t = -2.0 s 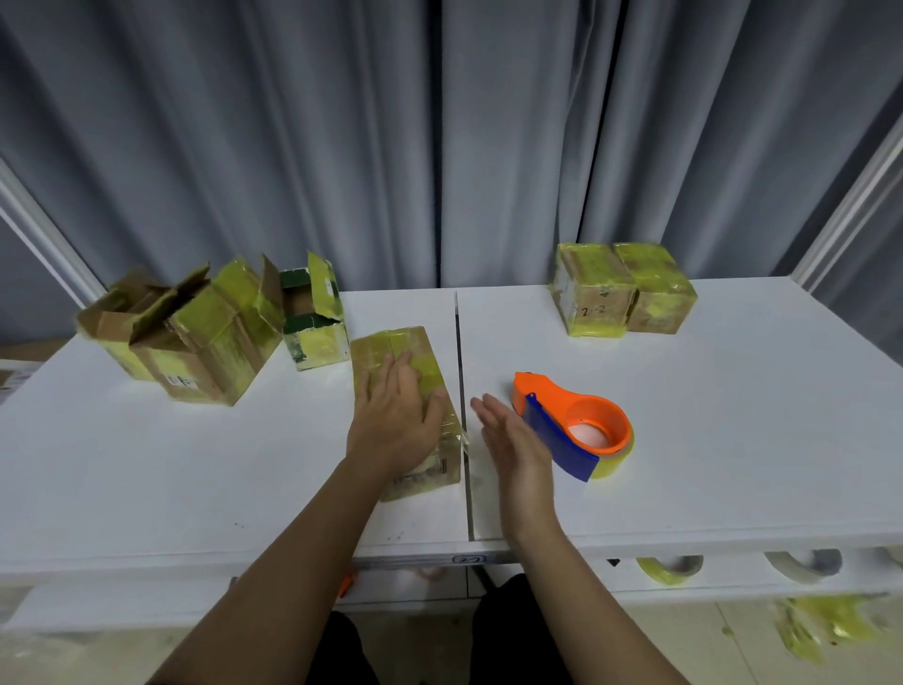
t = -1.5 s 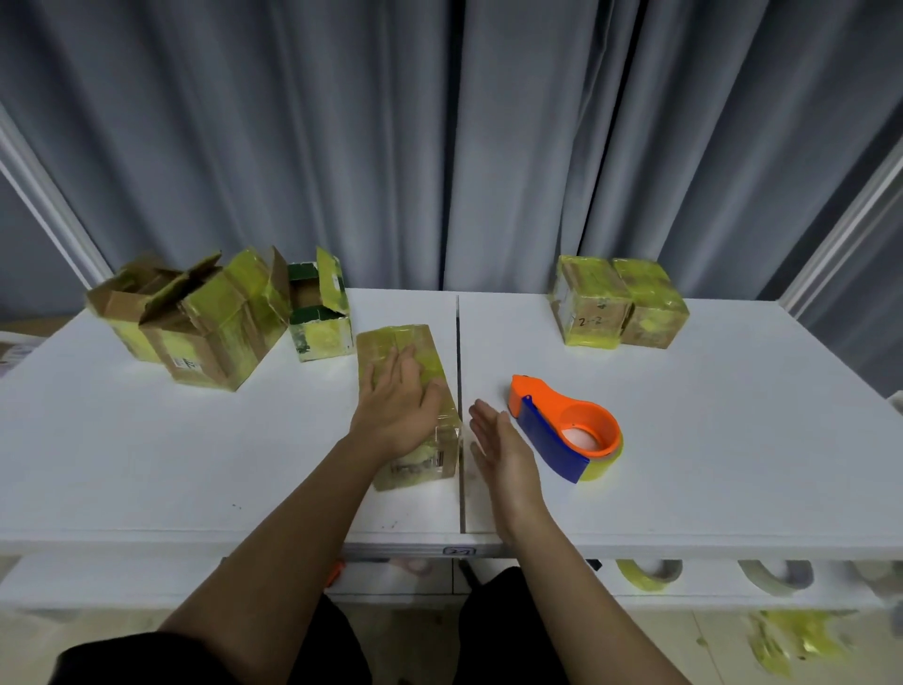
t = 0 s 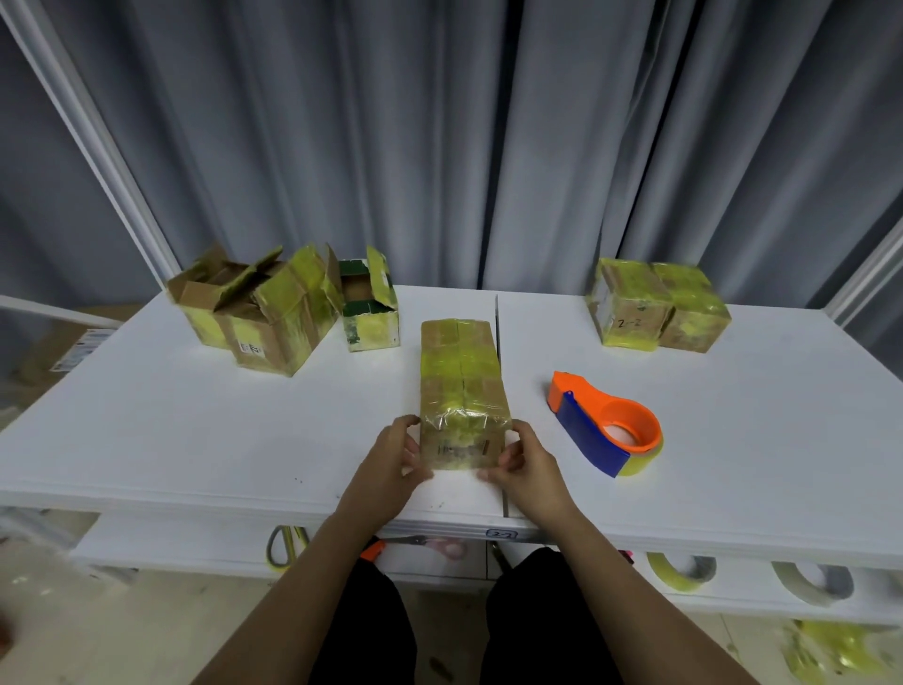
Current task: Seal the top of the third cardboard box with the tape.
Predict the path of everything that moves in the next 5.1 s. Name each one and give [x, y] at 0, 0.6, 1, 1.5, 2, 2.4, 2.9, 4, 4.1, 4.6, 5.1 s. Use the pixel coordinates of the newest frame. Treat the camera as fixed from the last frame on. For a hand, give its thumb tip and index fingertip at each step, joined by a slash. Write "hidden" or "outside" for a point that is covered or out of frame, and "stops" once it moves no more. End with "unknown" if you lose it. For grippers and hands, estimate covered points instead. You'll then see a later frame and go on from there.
brown cardboard box with yellow tape: [463, 393] [456, 384] [456, 370] [457, 370] [457, 374] [460, 379] [455, 380] [453, 385] [446, 384] [449, 384] [482, 377]
left hand: [432, 469]/[423, 420] [439, 396]/[449, 370] [457, 395]/[442, 367] [441, 382]/[442, 366] [454, 407]/[450, 369] [421, 379]/[409, 352] [453, 441]/[402, 396] [404, 395]/[404, 394] [396, 392]/[390, 382] [446, 402]/[411, 373] [468, 402]/[454, 372]
right hand: [477, 471]/[491, 423] [498, 395]/[485, 367] [484, 392]/[483, 364] [470, 389]/[476, 366] [478, 436]/[481, 364] [478, 419]/[481, 368] [469, 439]/[484, 369] [486, 379]/[503, 336] [479, 384]/[493, 355] [498, 373]/[503, 368] [565, 418]/[599, 398]

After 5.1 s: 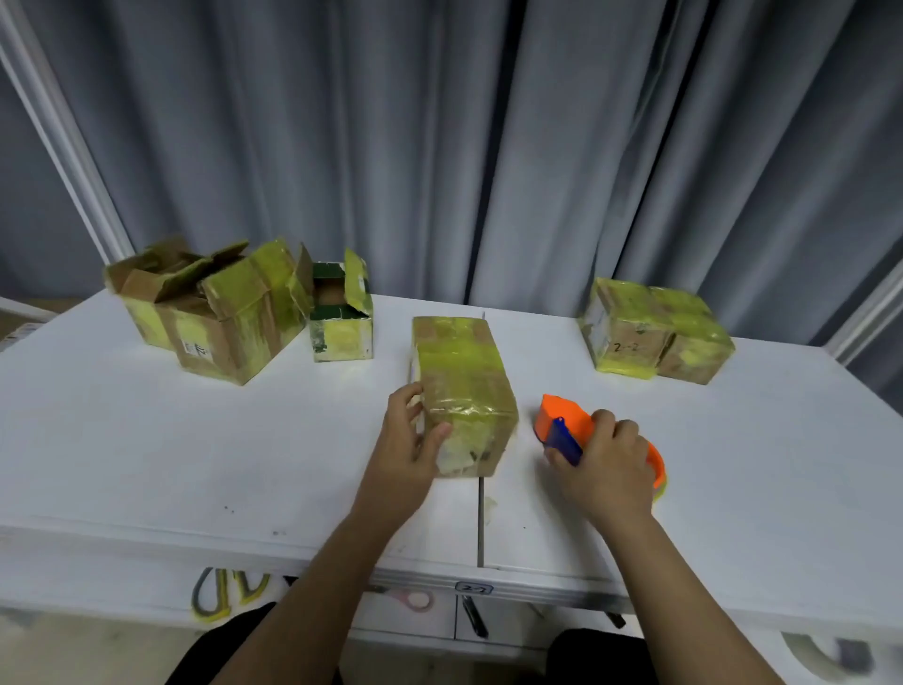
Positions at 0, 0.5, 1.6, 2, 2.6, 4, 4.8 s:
orange and blue tape dispenser: [598, 446] [600, 391] [537, 422] [572, 430] [586, 399] [578, 395] [581, 404]
left hand: [445, 423]/[430, 386] [457, 385]/[464, 341] [456, 365]/[461, 374] [386, 339]/[397, 341] [384, 360]/[379, 365] [413, 374]/[390, 408] [392, 398]/[397, 397]
right hand: [558, 449]/[597, 427] [604, 428]/[611, 382] [539, 472]/[545, 383] [556, 473]/[572, 377] [543, 434]/[578, 351] [547, 410]/[566, 356] [547, 413]/[564, 364]

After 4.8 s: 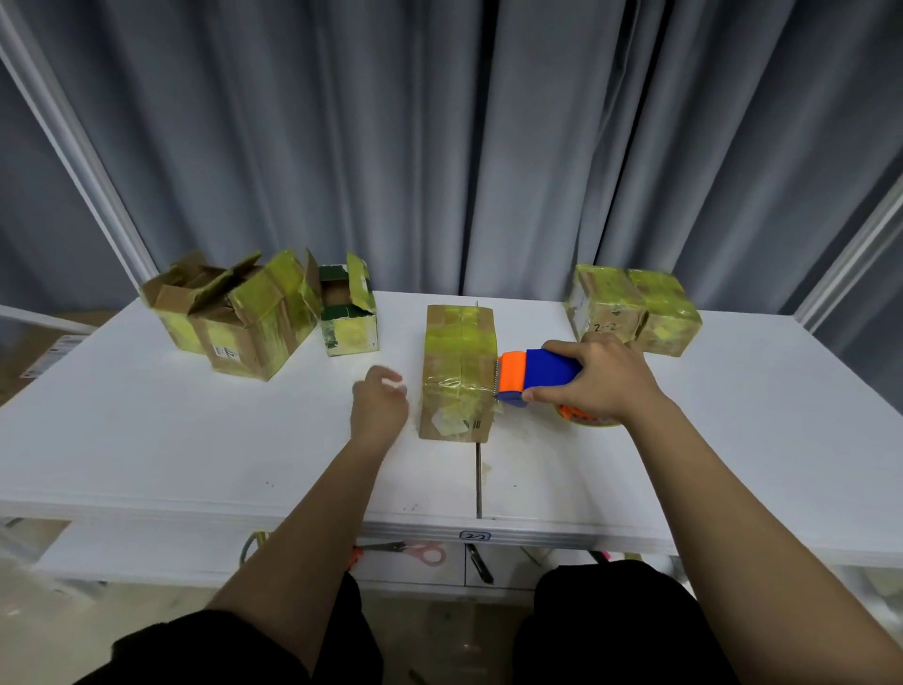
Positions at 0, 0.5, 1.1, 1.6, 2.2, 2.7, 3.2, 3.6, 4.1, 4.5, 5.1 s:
orange and blue tape dispenser: [553, 380] [557, 386] [555, 398] [584, 419] [609, 427] [556, 405] [566, 413] stops
left hand: [397, 384]/[401, 382] [494, 355]/[482, 328] [485, 367]/[478, 337] [494, 373]/[483, 338] [489, 368]/[463, 337] [477, 358]/[464, 334] [467, 360]/[463, 333] [469, 360]/[465, 333] [473, 362]/[466, 335] [462, 361]/[453, 330] [393, 378]/[410, 369]
right hand: [525, 389]/[540, 347] [535, 391]/[549, 352] [554, 383]/[550, 372] [565, 400]/[565, 394] [577, 403]/[568, 396] [537, 398]/[541, 378] [507, 381]/[528, 344] [507, 383]/[529, 357] [513, 386]/[500, 359] [475, 437]/[477, 375] [497, 371]/[485, 342]

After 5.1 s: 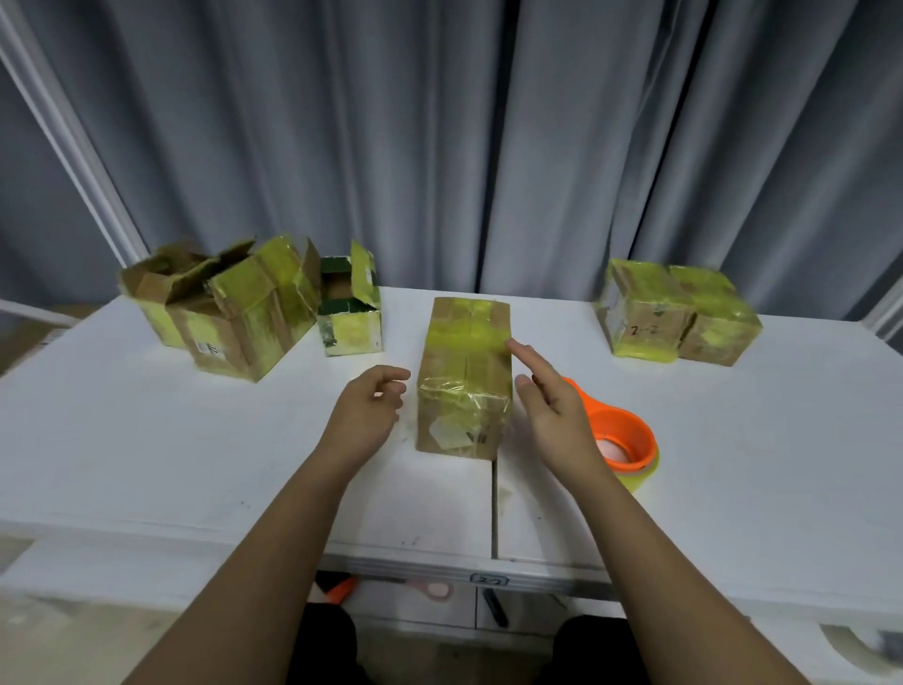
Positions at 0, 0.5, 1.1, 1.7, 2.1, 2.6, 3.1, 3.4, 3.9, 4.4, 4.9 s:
brown cardboard box with yellow tape: [466, 376] [462, 375] [462, 372] [463, 369] [467, 365] [464, 366] [467, 368] [463, 369] [462, 370] [459, 358] [555, 291]
left hand: [393, 384]/[413, 374] [430, 402]/[419, 393] [409, 416]/[404, 369] [389, 369]/[405, 363] [414, 352]/[430, 335] [434, 368]/[425, 335] [452, 439]/[421, 338] [427, 379]/[428, 339] [418, 373]/[411, 339] [422, 368]/[421, 328] [513, 287]/[514, 257]
right hand: [518, 378]/[504, 342] [494, 377]/[477, 350] [476, 426]/[457, 357] [484, 377]/[466, 355] [465, 372]/[458, 355] [440, 402]/[456, 362] [443, 383]/[453, 357] [476, 396]/[463, 350] [440, 414]/[453, 353] [456, 392]/[454, 340] [576, 311]/[570, 266]

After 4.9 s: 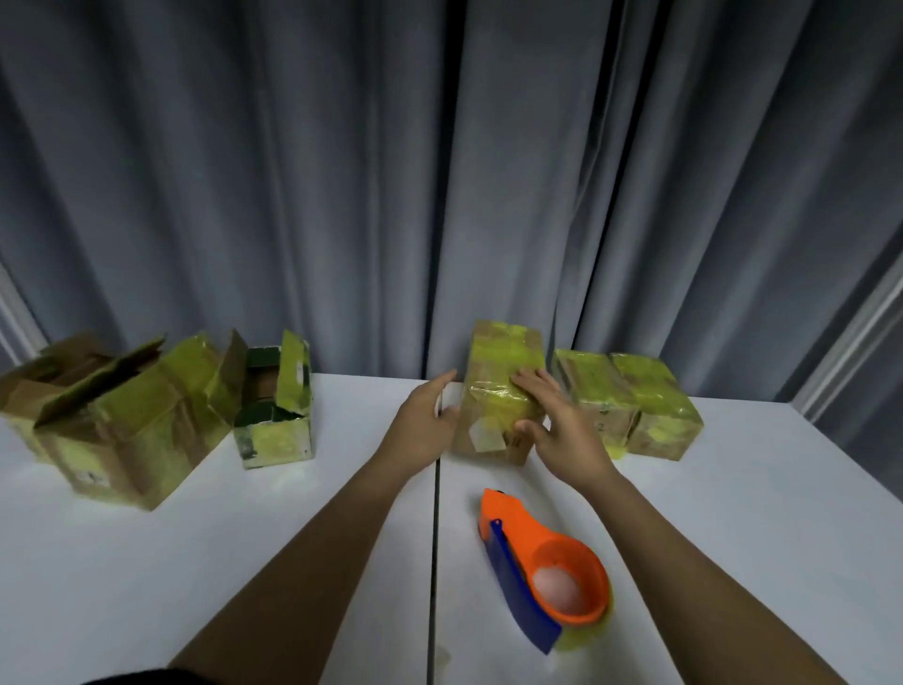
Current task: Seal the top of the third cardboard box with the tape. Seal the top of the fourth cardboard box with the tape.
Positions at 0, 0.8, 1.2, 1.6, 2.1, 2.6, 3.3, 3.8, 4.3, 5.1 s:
brown cardboard box with yellow tape: [501, 390] [526, 396] stops
orange and blue tape dispenser: [545, 568] [545, 568] [545, 568] [545, 568] [545, 568] [545, 568] [545, 568] [545, 568] [545, 568] [534, 493]
small green and yellow box: [272, 404] [272, 404] [272, 404] [261, 403] [307, 517] [341, 582] [369, 571] [362, 561] [357, 567] [410, 571]
left hand: [453, 400]/[454, 365] [357, 400]/[368, 378] [176, 491]/[194, 458] [166, 514]/[187, 482] [216, 500]/[230, 474] [283, 526]/[294, 508] [318, 526]/[325, 480] [348, 540]/[332, 540] [384, 568]/[344, 549] [438, 585]/[396, 563]
right hand: [521, 422]/[512, 374] [467, 432]/[447, 390] [280, 462]/[280, 415] [275, 428]/[284, 393] [365, 544]/[353, 499] [370, 605]/[376, 567] [433, 539]/[454, 487] [432, 542]/[410, 522] [445, 528]/[432, 490] [533, 519]/[529, 475]

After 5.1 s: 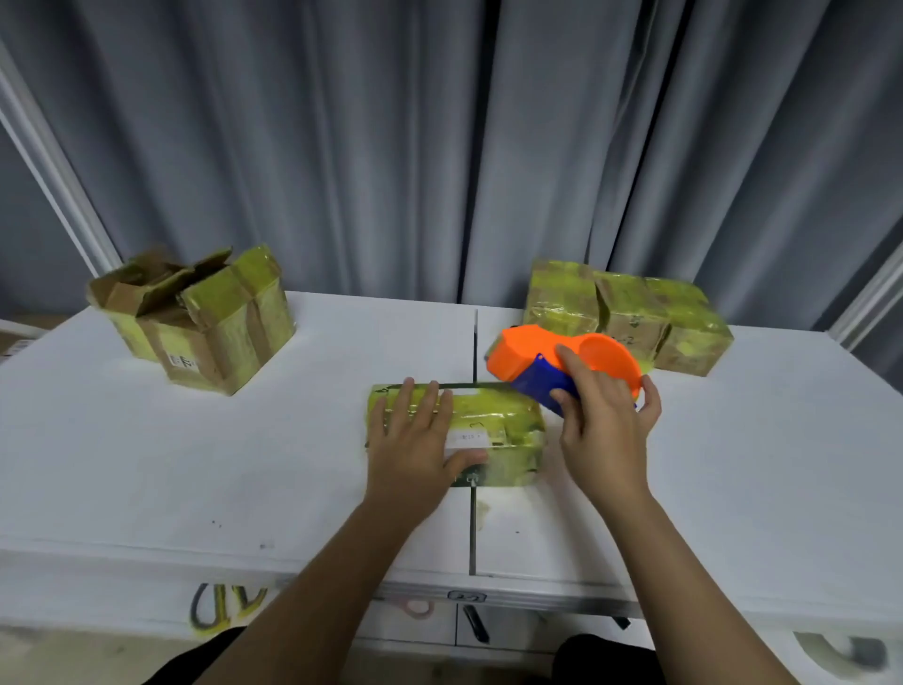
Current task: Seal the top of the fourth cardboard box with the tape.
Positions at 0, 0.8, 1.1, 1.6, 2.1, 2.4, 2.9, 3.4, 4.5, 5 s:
orange and blue tape dispenser: [567, 367] [528, 366] [515, 366] [498, 372] [492, 343] [477, 343] [467, 407] [485, 450] [490, 362] [475, 386]
left hand: [481, 442]/[441, 436] [408, 400]/[414, 339] [412, 358]/[420, 324] [419, 332]/[427, 333] [406, 277]/[417, 287] [396, 277]/[406, 296] [363, 330]/[365, 370] [311, 352]/[316, 378] [304, 355]/[305, 364] [306, 384]/[311, 399]
right hand: [566, 389]/[563, 353] [538, 397]/[523, 357] [524, 398]/[509, 358] [514, 390]/[507, 352] [517, 344]/[526, 332] [475, 410]/[501, 304] [503, 480]/[480, 361] [497, 532]/[485, 406] [475, 319]/[473, 315] [462, 345]/[458, 342]

